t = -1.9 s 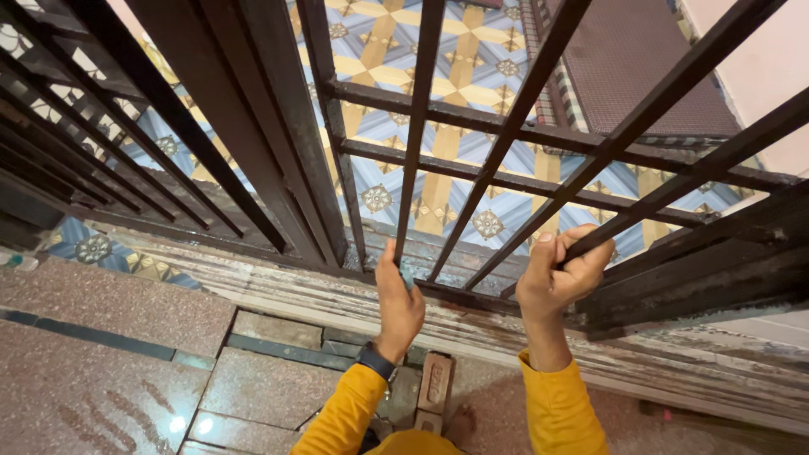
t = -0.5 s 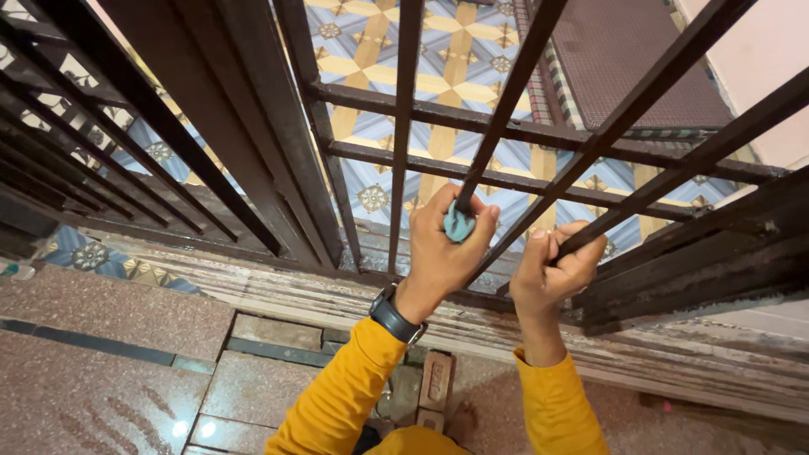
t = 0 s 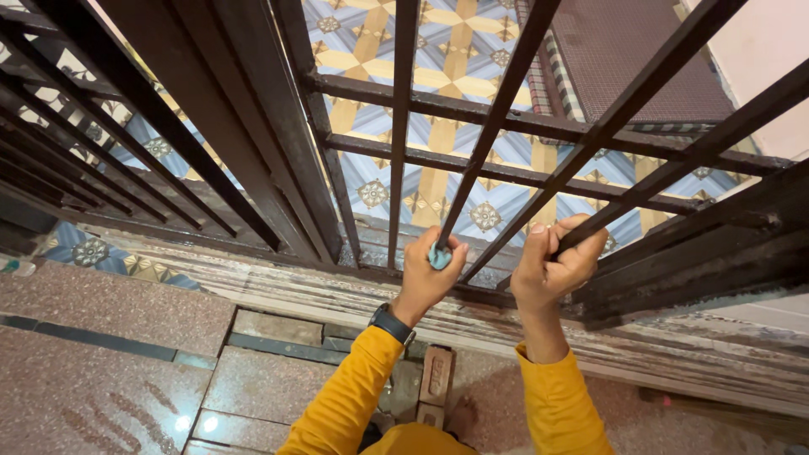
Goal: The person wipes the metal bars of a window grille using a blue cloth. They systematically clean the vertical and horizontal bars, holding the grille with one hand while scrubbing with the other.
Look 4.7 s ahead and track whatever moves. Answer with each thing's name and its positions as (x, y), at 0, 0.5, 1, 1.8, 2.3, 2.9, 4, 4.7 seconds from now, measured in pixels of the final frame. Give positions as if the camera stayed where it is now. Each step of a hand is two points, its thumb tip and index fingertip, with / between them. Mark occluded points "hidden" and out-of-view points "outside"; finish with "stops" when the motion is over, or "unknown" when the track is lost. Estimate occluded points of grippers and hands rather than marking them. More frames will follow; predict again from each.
blue cloth: (439, 257) (440, 272) (460, 211) (448, 247) (433, 269) (451, 192) (490, 239) (495, 242)
left hand: (465, 244)/(454, 247) (446, 285)/(432, 249) (481, 231)/(453, 170) (452, 246)/(453, 234) (440, 266)/(424, 248) (469, 193)/(430, 178) (486, 253)/(486, 224) (507, 235)/(486, 227)

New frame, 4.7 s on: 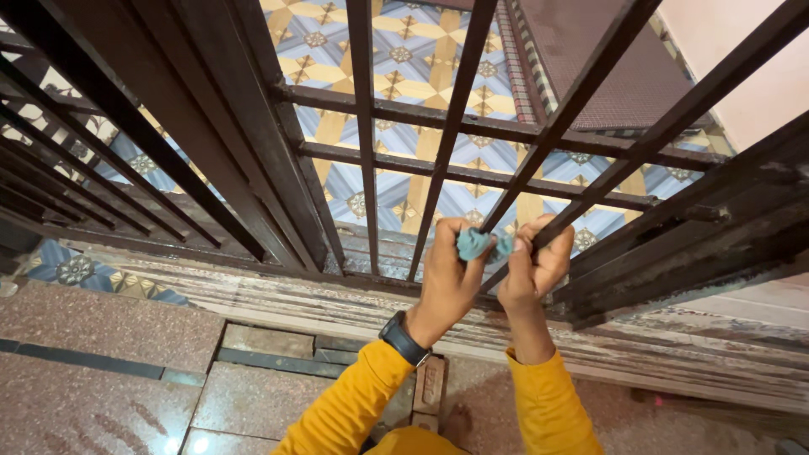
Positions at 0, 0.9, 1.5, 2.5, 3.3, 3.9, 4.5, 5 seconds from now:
blue cloth: (480, 244) (464, 262) (500, 217) (446, 293) (545, 289) (578, 226) (568, 227) (508, 262)
left hand: (491, 237)/(471, 230) (476, 259)/(459, 247) (520, 209)/(503, 211) (451, 288)/(448, 269) (532, 332)/(530, 263) (510, 192)/(538, 169) (520, 190)/(531, 162) (513, 191)/(534, 169)
right hand: (519, 234)/(533, 227) (518, 231)/(532, 228) (521, 229)/(527, 231) (520, 236)/(526, 231) (524, 326)/(551, 310) (562, 233)/(598, 217) (545, 209)/(542, 204) (506, 241)/(510, 236)

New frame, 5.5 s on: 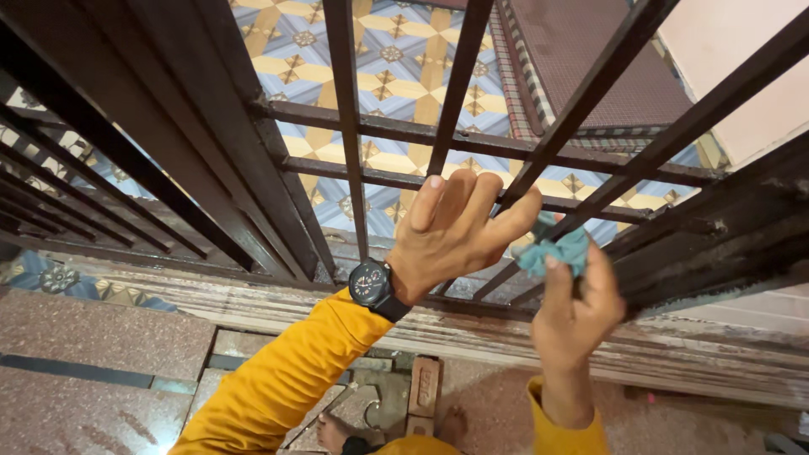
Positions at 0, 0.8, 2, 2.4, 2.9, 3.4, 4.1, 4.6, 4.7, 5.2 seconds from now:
blue cloth: (554, 250) (552, 254) (549, 258) (497, 290) (476, 296) (641, 253) (595, 251) (586, 264) (577, 268) (524, 293)
right hand: (555, 253)/(571, 228) (553, 247)/(599, 249) (534, 243)/(554, 253) (485, 280)/(508, 287) (473, 301)/(495, 290) (634, 257)/(666, 244) (598, 248)/(600, 232) (587, 233)/(577, 259) (572, 241)/(560, 262) (516, 276)/(513, 290)

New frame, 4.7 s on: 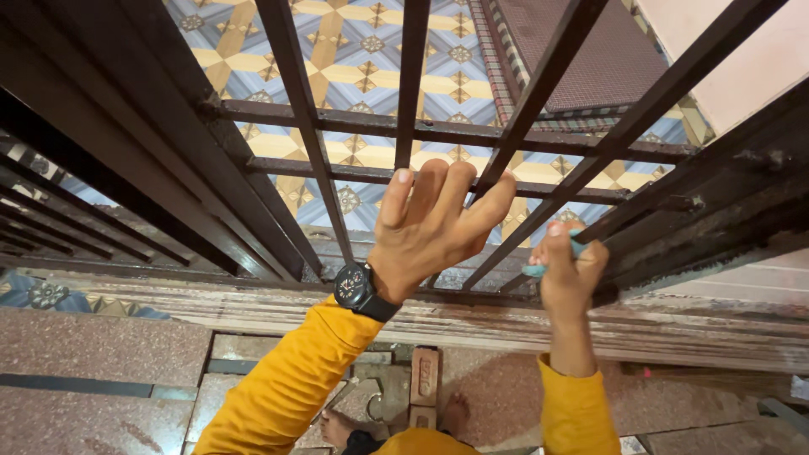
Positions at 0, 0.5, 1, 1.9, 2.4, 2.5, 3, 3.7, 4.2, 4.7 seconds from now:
blue cloth: (562, 253) (514, 279) (544, 269) (527, 273) (512, 293) (518, 294) (665, 236) (653, 240) (581, 270) (626, 261)
left hand: (480, 189)/(502, 167) (478, 188)/(503, 165) (486, 190)/(498, 172) (481, 193)/(506, 169) (480, 189)/(500, 167) (483, 189)/(500, 169) (466, 185)/(479, 172) (460, 186)/(477, 174) stops
right hand: (555, 226)/(545, 247) (506, 264)/(503, 277) (552, 278)/(562, 235) (524, 261)/(529, 257) (505, 285)/(525, 273) (514, 286)/(540, 277) (655, 218)/(700, 211) (642, 219)/(669, 220) (577, 256)/(587, 249) (625, 255)/(649, 246)

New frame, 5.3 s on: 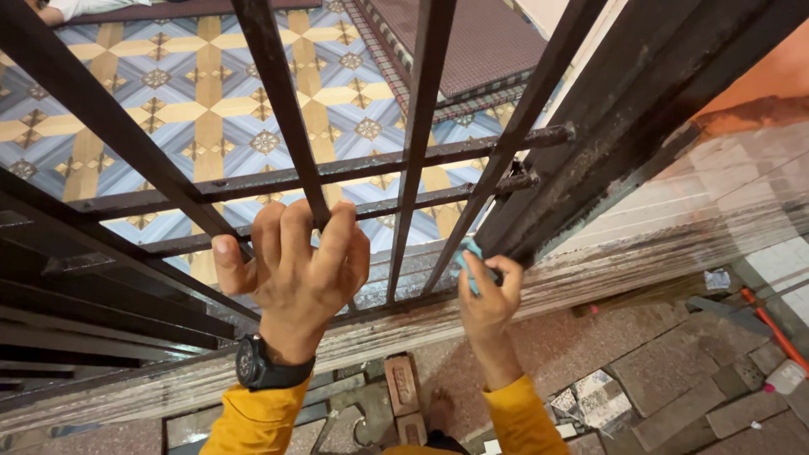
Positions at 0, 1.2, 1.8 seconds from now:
blue cloth: (470, 263) (576, 193) (460, 266)
right hand: (461, 260)/(466, 252) (571, 196)/(586, 176) (464, 283)/(468, 262)

